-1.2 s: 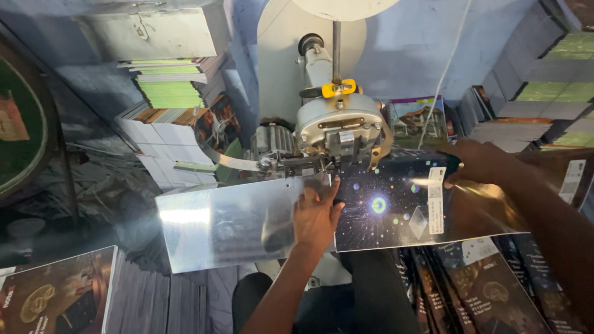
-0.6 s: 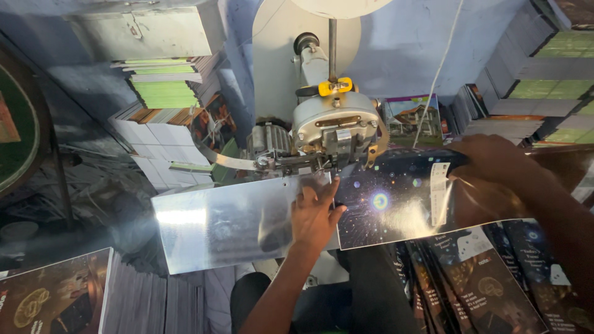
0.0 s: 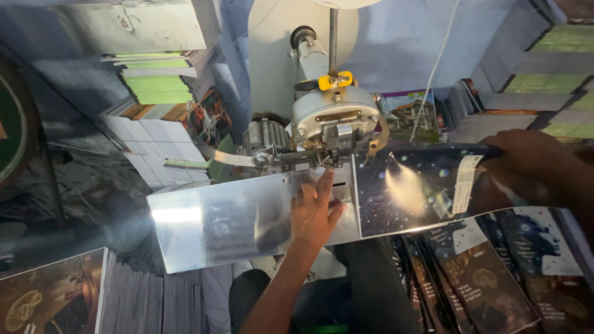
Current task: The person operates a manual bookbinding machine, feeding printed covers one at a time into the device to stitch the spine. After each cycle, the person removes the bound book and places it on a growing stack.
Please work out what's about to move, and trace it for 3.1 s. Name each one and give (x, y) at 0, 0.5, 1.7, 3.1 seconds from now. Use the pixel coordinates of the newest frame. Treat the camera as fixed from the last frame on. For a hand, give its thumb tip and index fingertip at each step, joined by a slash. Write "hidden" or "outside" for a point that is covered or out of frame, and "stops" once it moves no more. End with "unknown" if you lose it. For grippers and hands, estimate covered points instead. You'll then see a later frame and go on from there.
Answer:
glossy booklet with galaxy and brown cover: (469, 187) (505, 187) (559, 205) (549, 267)
right hand: (490, 165)/(491, 161) (541, 201)/(547, 190) (584, 249)/(588, 258) (488, 213)/(491, 188)

